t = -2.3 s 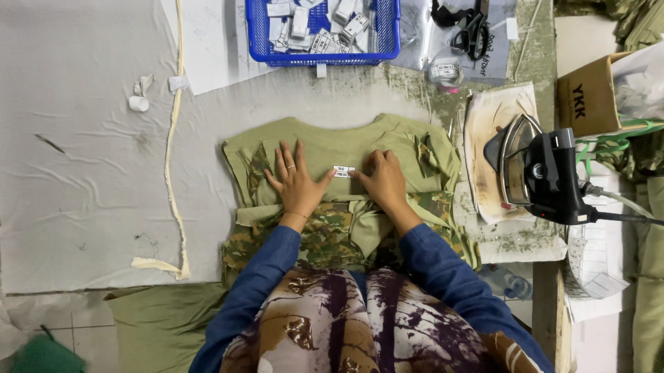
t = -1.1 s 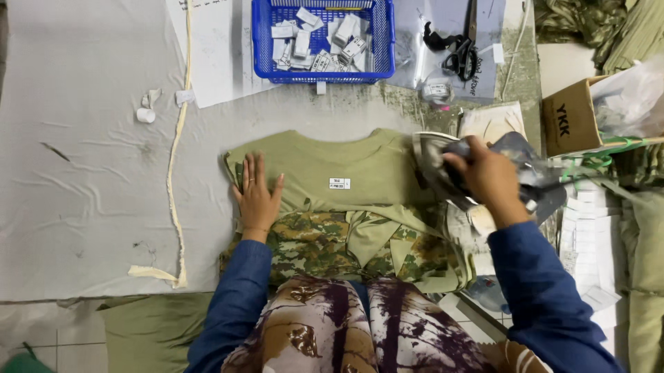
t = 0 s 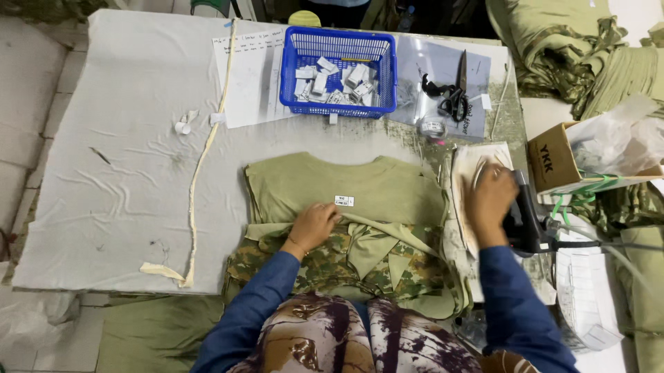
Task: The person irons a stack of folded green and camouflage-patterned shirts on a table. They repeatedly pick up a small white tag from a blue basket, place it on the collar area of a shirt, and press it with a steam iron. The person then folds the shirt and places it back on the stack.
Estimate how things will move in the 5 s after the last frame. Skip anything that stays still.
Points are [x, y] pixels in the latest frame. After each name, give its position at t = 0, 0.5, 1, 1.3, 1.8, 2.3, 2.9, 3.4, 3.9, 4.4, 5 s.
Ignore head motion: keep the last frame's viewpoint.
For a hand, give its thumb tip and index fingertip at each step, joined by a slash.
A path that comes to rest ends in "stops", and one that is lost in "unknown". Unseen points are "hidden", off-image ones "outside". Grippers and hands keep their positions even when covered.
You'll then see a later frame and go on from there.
green and camouflage shirt: [358, 225] [350, 220] [354, 218] [360, 219] [355, 221] [346, 211] [352, 209] [355, 201] stops
left hand: [340, 218]/[334, 216] [342, 221]/[337, 212] [311, 205]/[310, 213] [329, 212]/[320, 217] [288, 230]/[279, 235] [280, 183]/[278, 186] [305, 182]/[299, 182] [336, 204]/[333, 181] [363, 224]/[358, 216] [368, 230]/[360, 230] [366, 227]/[360, 229]
right hand: [460, 179]/[492, 166] [377, 212]/[366, 205] [406, 216]/[404, 209] [414, 203]/[411, 191] [427, 209]/[422, 194] [412, 200]/[414, 188] [409, 191]/[408, 183] [397, 185]/[401, 177] [433, 136]/[435, 132] [435, 135]/[434, 129] [444, 115]/[448, 117]

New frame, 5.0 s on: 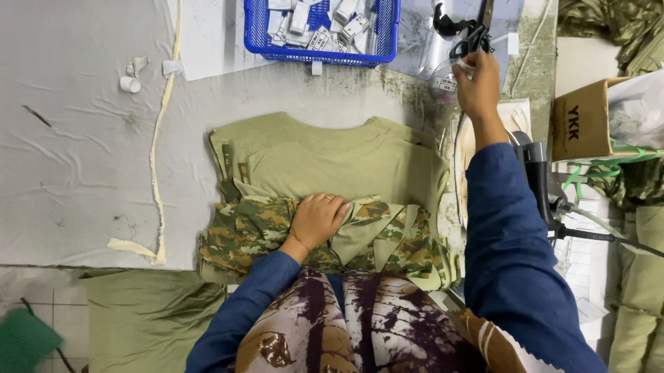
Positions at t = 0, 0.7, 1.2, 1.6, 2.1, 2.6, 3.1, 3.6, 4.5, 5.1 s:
black steam iron: [533, 178] [533, 178] [533, 178] [533, 178] [533, 178] [515, 178] [378, 165] [475, 175] [513, 190] [513, 190]
small white printed tag: [460, 64] [350, 182] [341, 178] stops
green and camouflage shirt: hidden hidden hidden hidden hidden hidden hidden hidden [350, 224] [351, 208]
left hand: [349, 206]/[343, 205] [351, 185]/[355, 175] [339, 183]/[334, 162] [334, 185]/[308, 150] [330, 184]/[298, 149] [304, 180]/[293, 162] [293, 196]/[291, 183] [319, 191]/[319, 182] [325, 235]/[314, 213] [312, 201]/[307, 202]
right hand: [456, 63]/[460, 65] [357, 181]/[362, 178] [343, 178]/[348, 170] [352, 180]/[369, 168] [351, 181]/[369, 171] [534, 138]/[555, 143] [340, 192]/[338, 167] [450, 145]/[464, 134] [379, 237]/[380, 211] [387, 253]/[383, 240]

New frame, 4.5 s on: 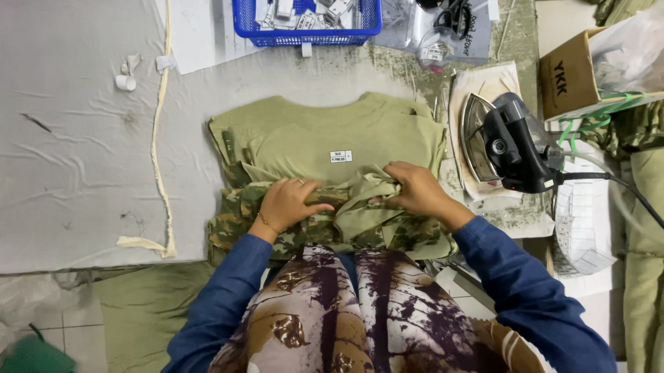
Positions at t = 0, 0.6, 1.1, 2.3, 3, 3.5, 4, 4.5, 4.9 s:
green and camouflage shirt: [353, 194] [352, 175] [350, 176] [348, 159] [336, 152] [331, 149] [349, 145] [330, 158] [338, 151]
left hand: [329, 207]/[316, 188] [314, 174]/[309, 177] [313, 155]/[310, 162] [291, 164]/[293, 161] [267, 114]/[258, 115] [297, 144]/[291, 137] [345, 156]/[332, 148] [399, 232]/[400, 231] [357, 212]/[372, 183]
right hand: [383, 203]/[380, 177] [392, 213]/[387, 200] [412, 250]/[400, 224] [404, 135]/[414, 127] [411, 100]/[410, 101] [380, 138]/[386, 135] [382, 154]/[391, 144] [376, 138]/[374, 130] [393, 205]/[386, 204]

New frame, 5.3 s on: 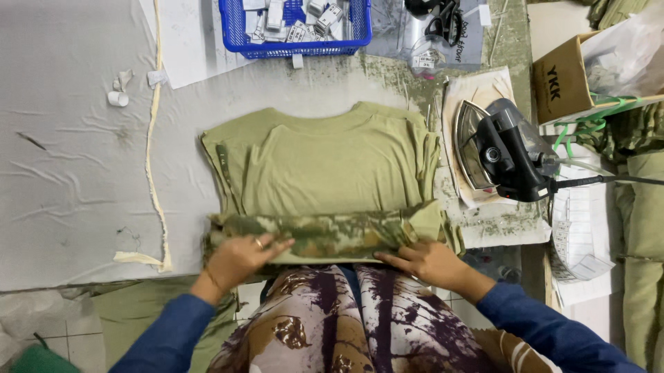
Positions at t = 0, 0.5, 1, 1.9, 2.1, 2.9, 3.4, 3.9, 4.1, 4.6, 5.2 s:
black steam iron: [502, 153] [502, 153] [502, 153] [502, 153] [502, 153] [502, 153] [500, 146] [329, 156] [355, 147] [504, 159] [509, 159]
small white printed tag: hidden hidden hidden [424, 56] [343, 152] [331, 156] [332, 157] [332, 157] [332, 157] [332, 157] hidden
green and camouflage shirt: [327, 171] [329, 171] [322, 152] [322, 152] [322, 152] [322, 152] [322, 152] [322, 152] [322, 152] [322, 152] hidden
green and camouflage shirt: hidden hidden hidden hidden hidden hidden hidden hidden hidden [331, 206] [328, 166]
left hand: [274, 248]/[288, 245] [308, 249]/[295, 241] [291, 193]/[306, 185] [351, 192]/[350, 164] [291, 153]/[280, 129] [319, 163]/[279, 126] [281, 154]/[248, 135] [242, 160]/[228, 147] [300, 189]/[292, 181] [323, 203]/[319, 202] [257, 146]/[253, 143]
right hand: [398, 261]/[385, 256] [382, 230]/[366, 218] [392, 156]/[368, 137] [418, 62]/[419, 48] [346, 151]/[352, 144] [339, 160]/[356, 147] [500, 117]/[522, 123] [303, 183]/[312, 157] [326, 156]/[341, 130] [482, 138]/[530, 119] [395, 135]/[400, 130]

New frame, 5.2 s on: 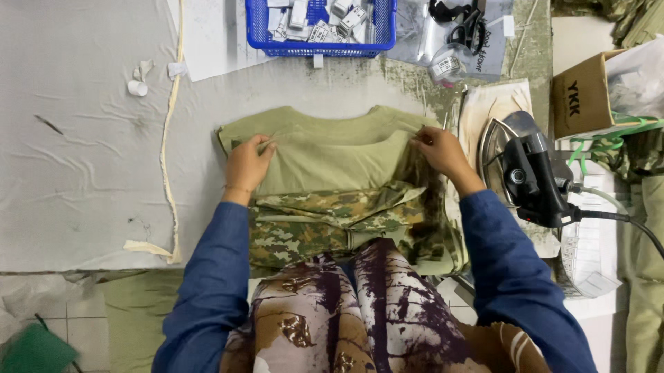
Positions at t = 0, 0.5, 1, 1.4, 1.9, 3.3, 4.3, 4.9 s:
small white printed tag: hidden hidden hidden hidden hidden [362, 148] [343, 167] [341, 166]
green and camouflage shirt: [342, 169] [334, 157] [332, 157] [341, 161] [334, 173] stops
left hand: [275, 146]/[270, 142] [275, 138]/[264, 138] [380, 209]/[374, 180] [394, 205]/[408, 195] [407, 255]/[413, 255] [407, 260]/[413, 256] [330, 173]/[293, 138] [329, 176]/[317, 153]
right hand: [412, 143]/[416, 138] [403, 131]/[409, 127] [405, 181]/[399, 173] [422, 176]/[432, 180] [402, 169]/[402, 144] [373, 154]/[361, 139] [349, 169]/[368, 163] [526, 136]/[562, 139]

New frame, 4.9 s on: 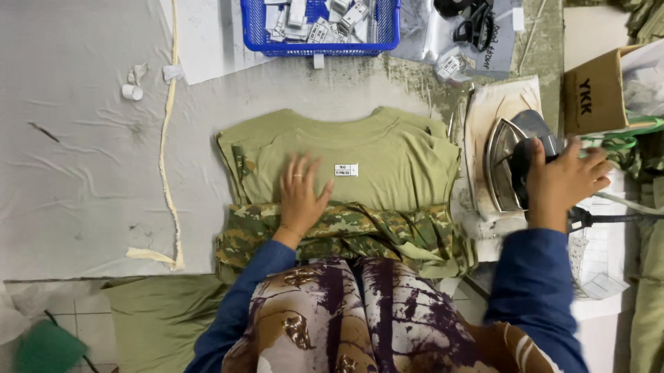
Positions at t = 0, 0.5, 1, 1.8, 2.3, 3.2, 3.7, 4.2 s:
black steam iron: [529, 171] [370, 167] [496, 161] [538, 174] stops
small white printed tag: hidden hidden hidden hidden hidden hidden [428, 69] [346, 173]
green and camouflage shirt: hidden hidden [348, 217] [344, 182] [349, 179] [339, 167] [335, 173] [341, 178]
left hand: [332, 182]/[319, 158] [344, 239]/[340, 230] [331, 220]/[325, 220] [283, 168]/[277, 166] [283, 143]/[272, 141] [372, 207]/[373, 179] [391, 244]/[402, 221] [333, 177]/[293, 143]
right hand: [536, 137]/[573, 140] [339, 191]/[345, 160] [470, 129]/[493, 125] [426, 162]/[422, 151] [438, 136]/[440, 133] [451, 73]/[455, 70] [426, 74]/[424, 69] [357, 177]/[372, 162]

